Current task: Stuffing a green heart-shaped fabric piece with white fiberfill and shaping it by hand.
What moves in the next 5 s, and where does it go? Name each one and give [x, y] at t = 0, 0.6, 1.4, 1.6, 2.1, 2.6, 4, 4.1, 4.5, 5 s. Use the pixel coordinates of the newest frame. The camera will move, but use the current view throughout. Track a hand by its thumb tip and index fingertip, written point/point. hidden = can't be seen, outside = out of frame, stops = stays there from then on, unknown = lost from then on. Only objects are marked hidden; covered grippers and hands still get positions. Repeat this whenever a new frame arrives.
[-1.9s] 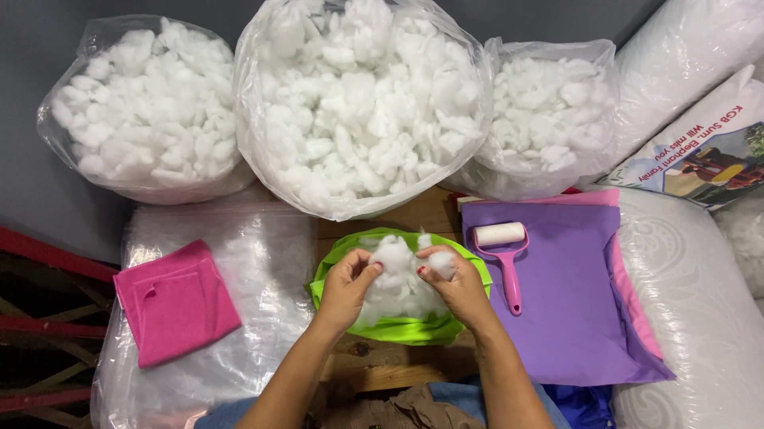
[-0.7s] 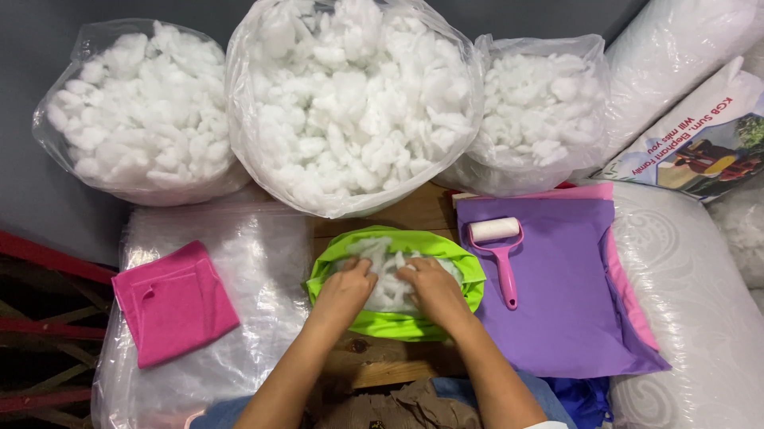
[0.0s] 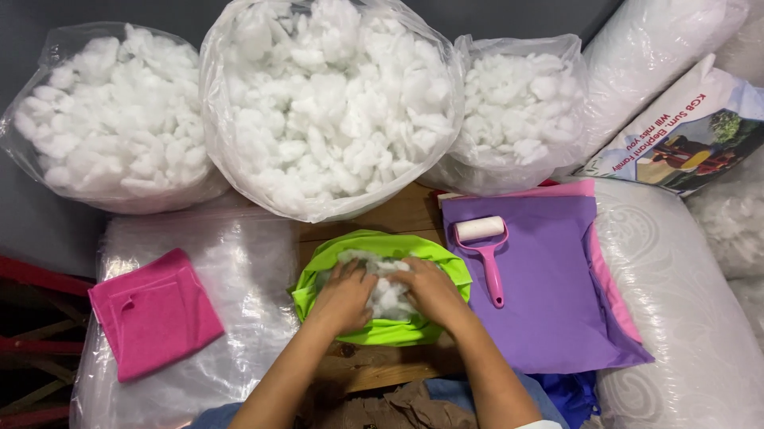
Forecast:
white fiberfill clump: hidden [424, 255] [385, 253] [381, 252] [388, 269] [392, 271] hidden hidden hidden hidden
left hand: [371, 312]/[373, 281] [407, 287]/[389, 245] [374, 263]/[370, 263] [382, 263]/[372, 268] [382, 281]/[368, 278] [366, 274]/[372, 257] [336, 287]/[346, 282] [332, 288]/[344, 281] [349, 278]/[349, 267] [343, 288]/[354, 280]
right hand: [405, 294]/[391, 283] [425, 256]/[419, 229] [408, 275]/[417, 234] [403, 277]/[403, 245] [388, 291]/[390, 245] [417, 278]/[405, 262] [363, 280]/[362, 263] [367, 278]/[364, 269] [395, 276]/[393, 267] [422, 276]/[412, 263]

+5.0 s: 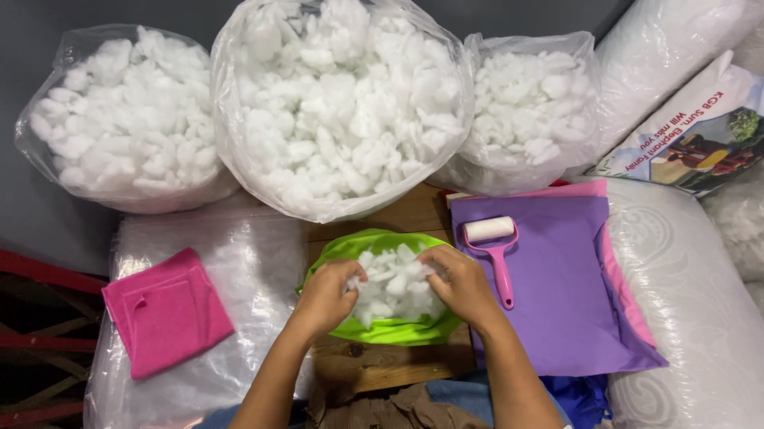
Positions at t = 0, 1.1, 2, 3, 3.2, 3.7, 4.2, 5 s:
left hand: [352, 289]/[363, 281] [375, 306]/[380, 292] [378, 324]/[383, 286] [385, 294]/[383, 258] [379, 303]/[377, 271] [400, 307]/[395, 272] [375, 169]/[368, 110] [360, 73]/[362, 77]
right hand: [431, 277]/[421, 264] [428, 297]/[411, 279] [404, 314]/[397, 268] [384, 290]/[385, 256] [392, 296]/[386, 263] [401, 310]/[396, 263] [397, 160]/[414, 99] [393, 54]/[391, 47]

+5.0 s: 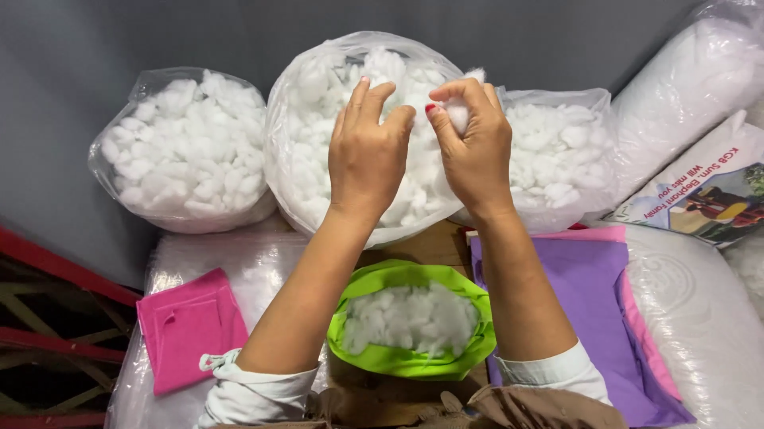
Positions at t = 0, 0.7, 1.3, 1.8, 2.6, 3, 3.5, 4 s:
white fiberfill clump: [451, 110] [415, 309] [424, 300] [419, 312] hidden hidden hidden hidden
left hand: [403, 119]/[405, 122] [410, 309]/[398, 305] [437, 328]/[425, 299] [388, 323]/[401, 300] [413, 348]/[406, 308] [434, 326]/[422, 298] [399, 301]/[405, 294] [387, 320]/[386, 325]
right hand: [436, 105]/[434, 99] [430, 306]/[412, 294] [449, 274]/[447, 273] [447, 290]/[439, 278] [412, 338]/[406, 302] [456, 308]/[438, 272] [461, 301]/[450, 269] [437, 317]/[419, 309]

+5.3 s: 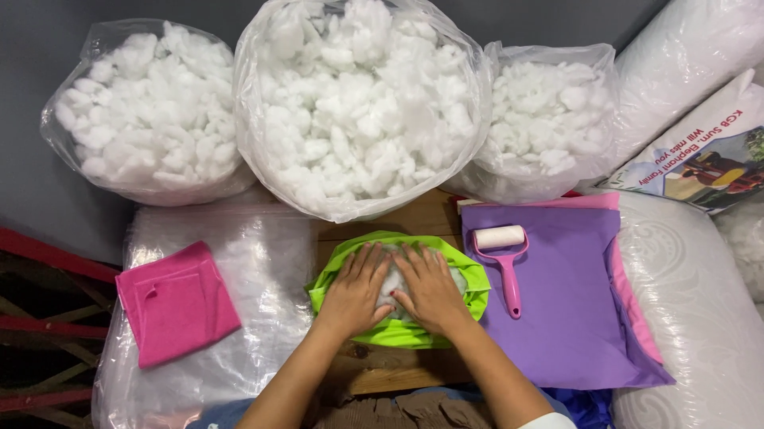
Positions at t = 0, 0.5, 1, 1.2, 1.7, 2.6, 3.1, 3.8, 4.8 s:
left hand: [390, 310]/[389, 256] [392, 322]/[386, 271] [370, 277]/[380, 265] [358, 323]/[368, 267] [343, 266]/[346, 267] [388, 304]/[383, 273] [393, 317]/[400, 262] [406, 301]/[399, 261] [395, 108]/[394, 78]
right hand: [393, 294]/[393, 255] [399, 306]/[395, 263] [403, 307]/[386, 271] [403, 322]/[395, 262] [387, 301]/[374, 277] [399, 297]/[393, 268] [426, 315]/[403, 266] [406, 287]/[406, 254] [411, 135]/[409, 81]

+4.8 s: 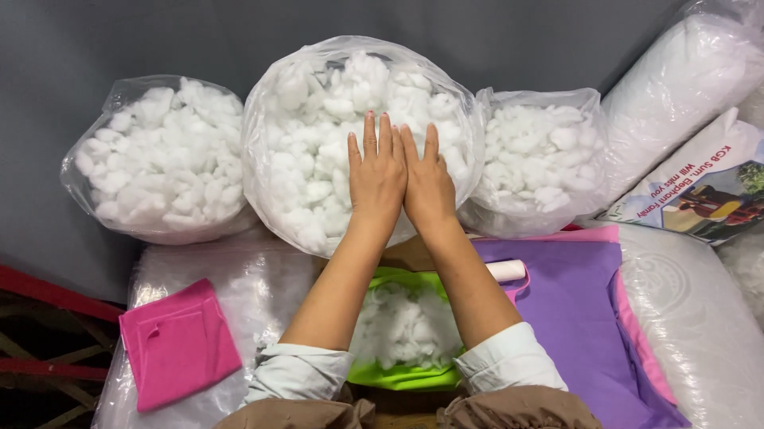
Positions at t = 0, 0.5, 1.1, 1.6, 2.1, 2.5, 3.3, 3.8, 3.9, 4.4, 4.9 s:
white fiberfill clump: hidden [426, 167] [389, 328] [394, 323] hidden hidden hidden hidden hidden hidden hidden
left hand: [395, 153]/[394, 126] [415, 158]/[423, 132] [369, 342]/[371, 328] [372, 328]/[376, 321] [369, 338]/[382, 299] [385, 346]/[386, 310] [401, 345]/[399, 306] [421, 344]/[435, 310] [417, 342]/[430, 313] [386, 345]/[393, 300] [371, 329]/[378, 308]
right hand: [411, 177]/[408, 128] [440, 155]/[432, 164] [404, 327]/[398, 317] [419, 330]/[410, 318] [396, 343]/[396, 295] [404, 348]/[389, 312] [405, 334]/[401, 302] [445, 352]/[434, 309] [431, 345]/[427, 311] [388, 342]/[392, 297] [388, 342]/[399, 290]

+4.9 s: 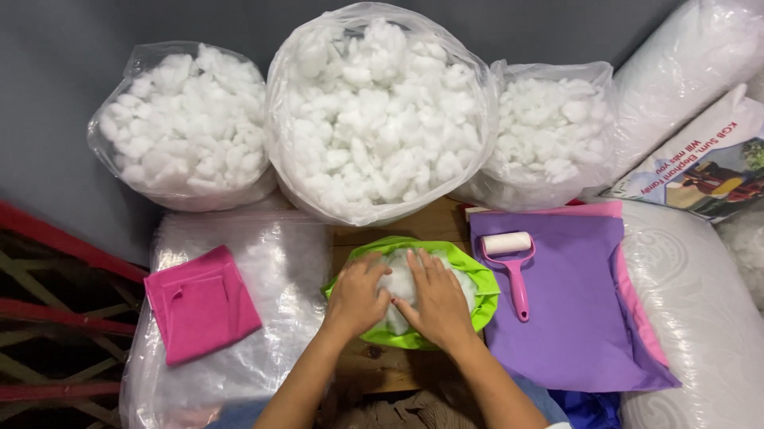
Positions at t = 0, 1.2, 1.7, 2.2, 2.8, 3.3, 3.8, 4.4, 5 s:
green fabric cushion cover: [411, 293] [403, 289] [407, 287] [423, 274] [428, 276] [418, 285] [413, 294] stops
left hand: [383, 290]/[389, 272] [441, 306]/[447, 275] [434, 305]/[441, 278] [340, 269]/[340, 265] [322, 264]/[336, 254] [340, 282]/[334, 268] [385, 288]/[386, 287] [400, 290]/[399, 261] [400, 297]/[398, 266]
right hand: [398, 303]/[410, 254] [483, 274]/[488, 272] [495, 262]/[495, 268] [514, 255]/[516, 231] [521, 254]/[521, 236] [496, 269]/[498, 252] [432, 280]/[425, 271] [402, 287]/[399, 260] [424, 283]/[428, 254]

